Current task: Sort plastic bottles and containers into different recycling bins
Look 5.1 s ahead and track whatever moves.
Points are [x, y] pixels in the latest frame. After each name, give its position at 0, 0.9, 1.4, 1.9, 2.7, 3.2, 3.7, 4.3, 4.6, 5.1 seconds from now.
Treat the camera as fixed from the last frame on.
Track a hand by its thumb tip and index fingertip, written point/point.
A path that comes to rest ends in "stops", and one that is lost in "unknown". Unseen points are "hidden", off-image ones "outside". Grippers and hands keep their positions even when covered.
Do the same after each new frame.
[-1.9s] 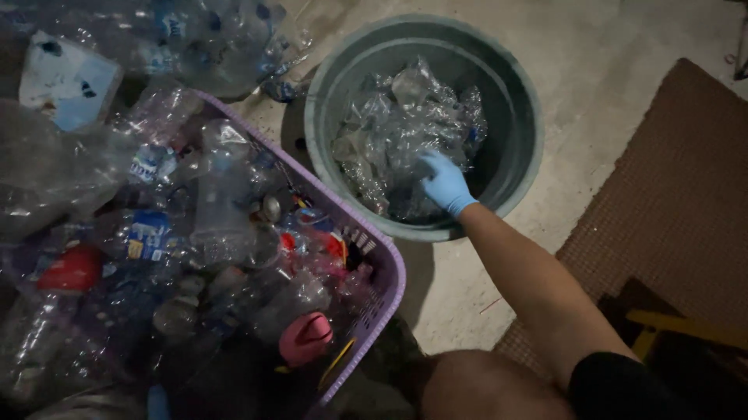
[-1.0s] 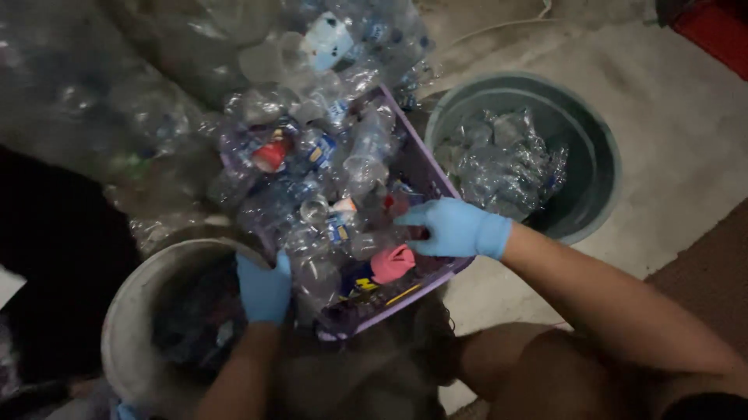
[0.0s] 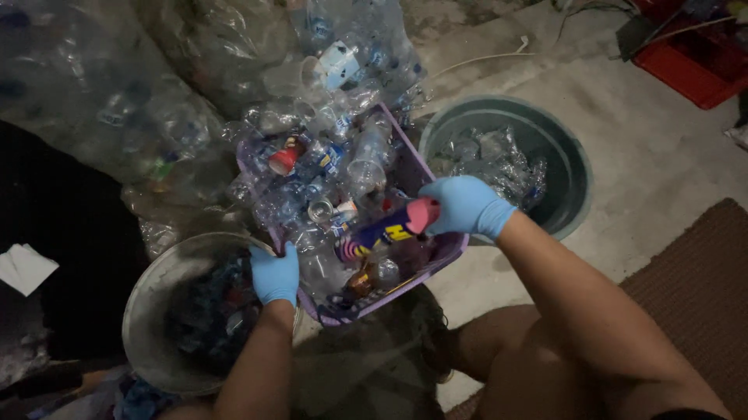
purple HIT aerosol can: [376, 236] [429, 166] [380, 204] [333, 271] [320, 295] [318, 237] [371, 213] [370, 220] [300, 255] [225, 300]
pink spray cap: [424, 213] [507, 174] [452, 189] [279, 201] [236, 241] [269, 237] [301, 247] [293, 246] [253, 231] [90, 227]
left hand: [290, 246]/[257, 246] [285, 239]/[264, 234] [383, 229]/[367, 166] [306, 262]/[239, 204] [226, 206]/[231, 203] [275, 261]/[230, 190] [305, 261]/[290, 237] [302, 263]/[284, 209] [281, 232]/[260, 217] [104, 254]/[138, 227]
right hand: [432, 235]/[421, 197] [496, 195]/[507, 155] [436, 234]/[455, 132] [296, 280]/[289, 227] [264, 307]/[261, 274] [319, 265]/[308, 227] [325, 255]/[314, 230] [323, 254]/[313, 228] [279, 280]/[283, 231] [313, 317]/[314, 268]

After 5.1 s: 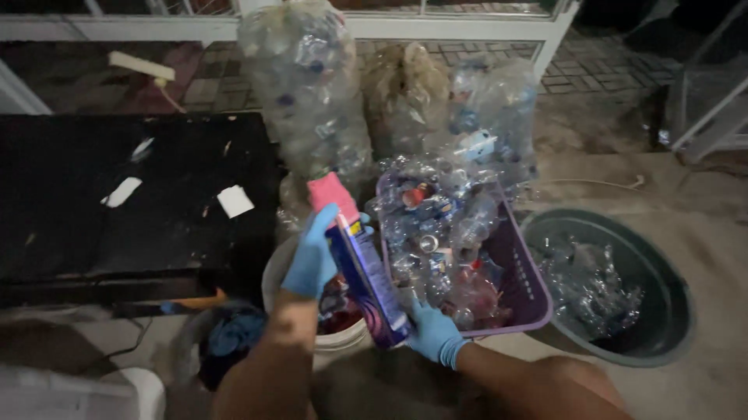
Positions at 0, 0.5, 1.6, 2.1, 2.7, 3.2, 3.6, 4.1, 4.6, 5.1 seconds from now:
purple HIT aerosol can: [366, 278] [368, 289] [366, 306] [402, 297] [380, 267] [412, 285] [443, 272] [444, 269] [420, 287] [408, 289]
pink spray cap: [330, 194] [352, 202] [377, 235] [375, 213] [391, 241] [411, 274] [421, 281] [418, 279] [391, 249] [381, 252]
dark-handled scissors: hidden [429, 280] [433, 287] [443, 290] [409, 317] hidden hidden hidden hidden hidden
left hand: [330, 211]/[347, 205] [341, 214]/[374, 215] [390, 273]/[390, 238] [387, 248]/[384, 223] [407, 275]/[400, 225] [425, 297]/[428, 249] [436, 300]/[440, 250] [444, 313]/[438, 250] [417, 250]/[406, 233] [397, 235]/[392, 234]
right hand: [401, 333]/[415, 294] [424, 297]/[425, 265] [457, 326]/[427, 268] [440, 307]/[427, 242] [403, 344]/[414, 326] [428, 273]/[461, 213] [417, 281]/[435, 229] [413, 283]/[429, 237] [395, 302]/[412, 257] [390, 305]/[408, 268]

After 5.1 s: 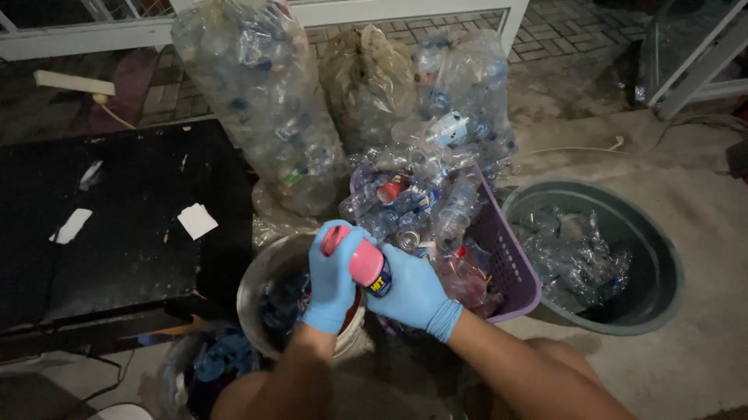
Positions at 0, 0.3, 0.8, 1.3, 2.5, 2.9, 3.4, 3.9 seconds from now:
purple HIT aerosol can: [381, 285] [382, 284] [398, 302] [330, 300] [333, 301] [338, 292] [353, 301] [368, 297]
pink spray cap: [348, 250] [354, 253] [386, 228] [402, 292] [405, 289] [401, 255] [394, 258] [394, 257]
left hand: [362, 230]/[357, 229] [359, 235]/[362, 239] [406, 270]/[401, 250] [379, 308]/[378, 285] [377, 298]/[377, 283] [381, 276]/[376, 253] [382, 291]/[371, 272] [394, 295]/[375, 277]
right hand: [365, 303]/[380, 262] [376, 305]/[382, 268] [387, 288]/[399, 242] [405, 299]/[404, 279] [405, 299]/[399, 274] [413, 219]/[411, 240] [396, 227]/[393, 234] [389, 220]/[391, 227]

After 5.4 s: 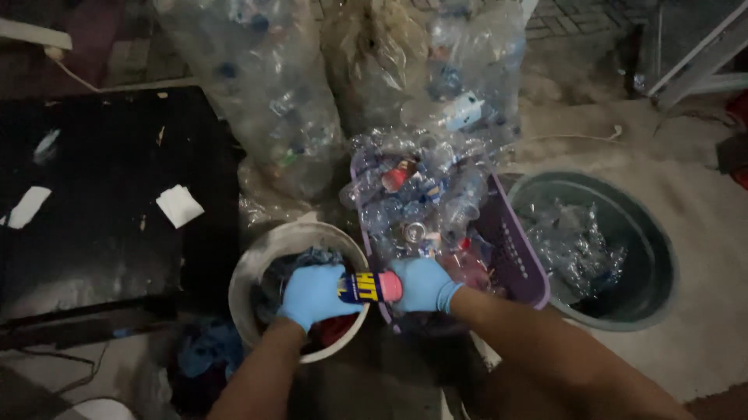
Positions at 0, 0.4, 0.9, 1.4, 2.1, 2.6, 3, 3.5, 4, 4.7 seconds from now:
purple HIT aerosol can: [346, 288] [332, 293] [331, 286] [332, 268] [334, 279] [372, 277] [388, 287] [408, 295] [399, 305] [382, 269]
pink spray cap: [393, 286] [376, 286] [388, 288] [410, 256] [412, 255] [412, 231] [384, 253] [374, 235] [335, 246] [162, 364]
left hand: [363, 311]/[337, 286] [350, 310]/[326, 291] [343, 307]/[322, 290] [337, 279]/[330, 275] [356, 310]/[328, 263] [396, 270]/[379, 258] [392, 278]/[383, 278] [363, 251]/[359, 238] [340, 277]/[320, 234] [158, 386]/[133, 376]
right hand: [398, 305]/[397, 279] [386, 300]/[383, 274] [377, 305]/[388, 286] [401, 271]/[402, 243] [406, 303]/[408, 245] [398, 262]/[402, 227] [370, 279]/[385, 264] [359, 265]/[371, 230] [356, 299]/[341, 239] [360, 272]/[369, 247]

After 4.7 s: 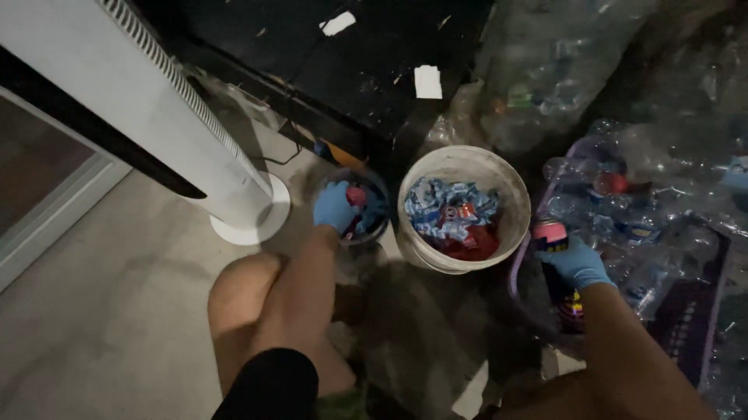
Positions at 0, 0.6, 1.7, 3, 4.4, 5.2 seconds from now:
purple HIT aerosol can: [561, 268] [572, 275] outside outside stops
pink spray cap: [355, 196] [367, 220] stops
clear plastic bottle with blue neck ring: hidden hidden hidden hidden [551, 286] [588, 222]
left hand: [357, 206]/[348, 188] [334, 171]/[325, 167] [732, 363]/[716, 290] [577, 260]/[578, 242] [562, 244]/[560, 228] [612, 207]/[600, 199]
right hand: [538, 254]/[560, 243] [550, 254]/[573, 248] outside outside [609, 268]/[577, 265] [563, 290]/[580, 271]

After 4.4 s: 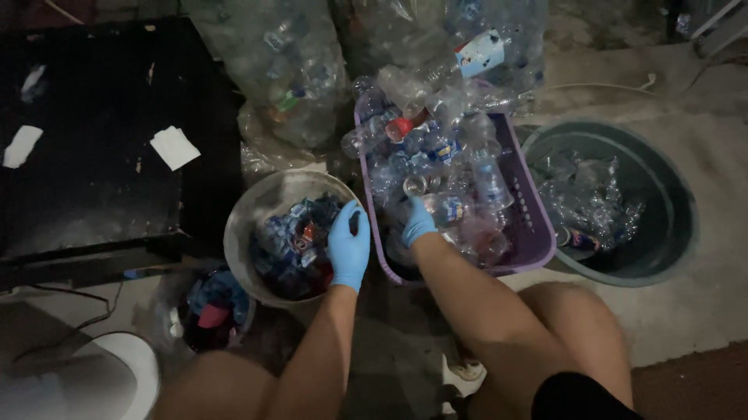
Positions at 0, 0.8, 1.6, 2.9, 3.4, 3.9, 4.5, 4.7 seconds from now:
clear plastic bottle with blue neck ring: [401, 233] [355, 195] [324, 181] [298, 187] [309, 186] [321, 176] [313, 183] [327, 182]
left hand: [365, 213]/[355, 202] [360, 171]/[353, 167] [320, 143]/[306, 133] [324, 162]/[293, 148] [330, 173]/[300, 153] [336, 171]/[317, 144] [328, 177]/[305, 151] [342, 178]/[324, 155]
right hand: [422, 191]/[405, 202] [378, 265]/[382, 235] [348, 203]/[343, 202] [397, 226]/[402, 228] [385, 236]/[390, 239] [379, 231]/[372, 223] [404, 235]/[403, 231] [396, 239]/[398, 238]

